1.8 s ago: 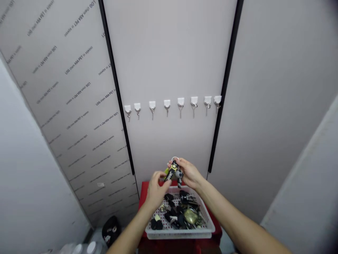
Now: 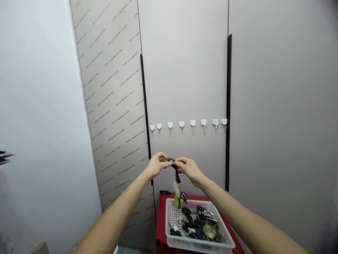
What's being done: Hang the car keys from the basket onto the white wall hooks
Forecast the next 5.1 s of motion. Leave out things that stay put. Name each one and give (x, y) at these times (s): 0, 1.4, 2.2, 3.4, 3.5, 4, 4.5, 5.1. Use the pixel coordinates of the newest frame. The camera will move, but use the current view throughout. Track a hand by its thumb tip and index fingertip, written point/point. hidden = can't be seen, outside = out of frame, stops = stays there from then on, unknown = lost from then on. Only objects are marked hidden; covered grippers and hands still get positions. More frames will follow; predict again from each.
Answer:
keychain with black strap and lime tag: (177, 186) (155, 154) (157, 157) stops
black car key with leather strap: hidden hidden hidden (192, 222) (191, 218) (192, 218) (184, 195) (184, 199)
left hand: (172, 165)/(168, 161) (153, 147)/(153, 145) (179, 217)/(181, 218) (184, 226)/(187, 217) (184, 225)/(186, 217) (193, 225)/(191, 219) (187, 202)/(184, 194) (178, 190)/(180, 190)
right hand: (174, 164)/(175, 166) (159, 147)/(158, 149) (198, 207)/(193, 205) (196, 213)/(197, 217) (197, 208)/(199, 215) (200, 202)/(203, 212) (186, 188)/(185, 190) (181, 191)/(179, 193)

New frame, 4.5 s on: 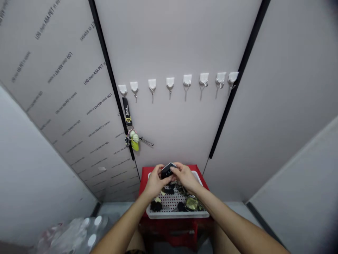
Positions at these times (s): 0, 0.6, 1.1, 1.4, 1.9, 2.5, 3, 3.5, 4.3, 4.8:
black car key with leather strap: (167, 171) (166, 180) (133, 124) (132, 119) (139, 124) stops
bunch of black-headed keys: hidden hidden hidden hidden (178, 184) (181, 185) (175, 181) (167, 175) (151, 95) (153, 103)
left hand: (170, 180)/(167, 171) (160, 173)/(163, 171) (140, 106)/(140, 107) (134, 99)/(135, 100) (157, 160)/(159, 157) (162, 187)/(169, 185) (172, 187)/(174, 174) (169, 173)/(169, 170) (147, 97)/(148, 93) (161, 157)/(163, 149)
right hand: (170, 168)/(169, 168) (164, 174)/(162, 174) (139, 114)/(138, 118) (135, 105)/(134, 110) (163, 152)/(161, 155) (186, 185)/(181, 184) (175, 177)/(175, 179) (170, 171)/(169, 170) (153, 89)/(151, 93) (174, 152)/(171, 151)

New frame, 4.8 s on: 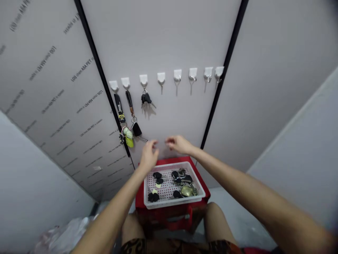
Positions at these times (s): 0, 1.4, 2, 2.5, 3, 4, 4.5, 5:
keys on silver clip: (180, 181) (177, 179) (165, 146) (164, 101) (165, 105) stops
key bunch with brass ornament: (187, 190) (187, 190) (187, 190) (187, 190) (187, 190) (186, 192) (190, 183) (186, 171)
left hand: (157, 150)/(158, 142) (171, 183)/(174, 181) (164, 148)/(165, 145) (163, 109)/(165, 105) (169, 175)/(170, 169) (179, 190)/(183, 183) (171, 178)/(174, 180) (180, 180)/(181, 179)
right hand: (169, 145)/(165, 144) (185, 178)/(182, 180) (166, 140)/(165, 143) (163, 91)/(161, 94) unknown

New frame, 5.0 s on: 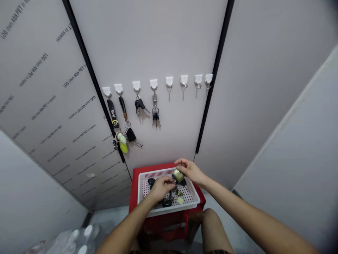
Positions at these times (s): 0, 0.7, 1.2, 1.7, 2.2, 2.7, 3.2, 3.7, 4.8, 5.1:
key bunch with brass ornament: (178, 176) (166, 154) (169, 96) (170, 109) stops
small bunch of black keys: (180, 182) (180, 182) (180, 182) (180, 182) (176, 182) (175, 178) (180, 162) (183, 133) (183, 101) (183, 101)
black keys with round fob: (167, 202) (167, 202) (167, 202) (167, 202) (167, 202) (167, 202) (167, 202) (167, 202) (167, 202) (160, 202)
left hand: (173, 186)/(174, 185) (168, 145)/(167, 147) (166, 94)/(169, 87) (164, 151)/(165, 145) (169, 189)/(171, 179) (170, 175)/(175, 172) (169, 161)/(173, 160) (183, 131)/(184, 126) (154, 190)/(158, 181) (151, 191)/(157, 186)
right hand: (177, 167)/(176, 165) (170, 146)/(171, 147) (174, 82)/(175, 85) (177, 139)/(175, 138) (178, 187)/(173, 181) (174, 171)/(172, 173) (180, 155)/(177, 155) (185, 126)/(183, 123) (171, 180)/(167, 178) (166, 203)/(162, 199)

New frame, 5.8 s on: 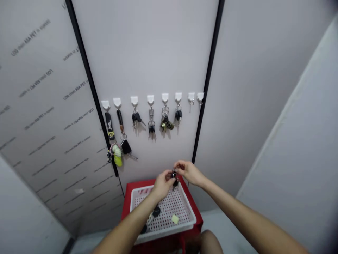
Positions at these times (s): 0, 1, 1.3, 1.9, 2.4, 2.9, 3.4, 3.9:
black keys with round fob: (174, 179) (190, 116) stops
pair of black-headed keys: (156, 211) (156, 211) (156, 211) (164, 194) (200, 115) stops
left hand: (174, 179)/(175, 172) (173, 151)/(175, 145) (142, 190)/(147, 188) (159, 199)/(163, 190) (199, 127)/(196, 117) (186, 144)/(186, 135) (139, 139)/(119, 115) (125, 131)/(106, 112)
right hand: (176, 170)/(174, 168) (196, 118)/(194, 113) (161, 184)/(156, 184) (164, 186)/(164, 189) (202, 107)/(202, 108) (204, 116)/(202, 112) (150, 136)/(160, 110) (141, 130)/(146, 110)

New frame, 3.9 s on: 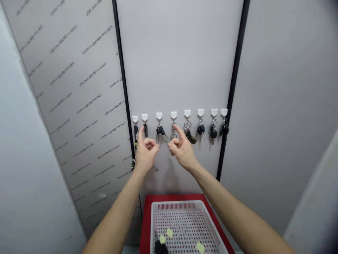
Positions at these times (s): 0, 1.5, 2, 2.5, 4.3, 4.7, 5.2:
keychain with black strap and lime tag: (136, 145) (128, 127) (176, 215) stops
black car key with leather strap: (146, 132) (125, 110) (179, 207) (198, 216) stops
keys on silver clip: (173, 135) (173, 135) (171, 137) (180, 183) hidden hidden hidden
black keys with round fob: (213, 131) (213, 131) (213, 131) (213, 131) (213, 131) (217, 124) (206, 152)
pair of black-headed keys: (224, 129) (224, 129) (224, 129) (224, 129) (224, 129) (215, 140) (203, 155)
left hand: (155, 144)/(140, 127) (125, 101)/(125, 102) (179, 198)/(180, 198) (167, 176)/(167, 171) unknown

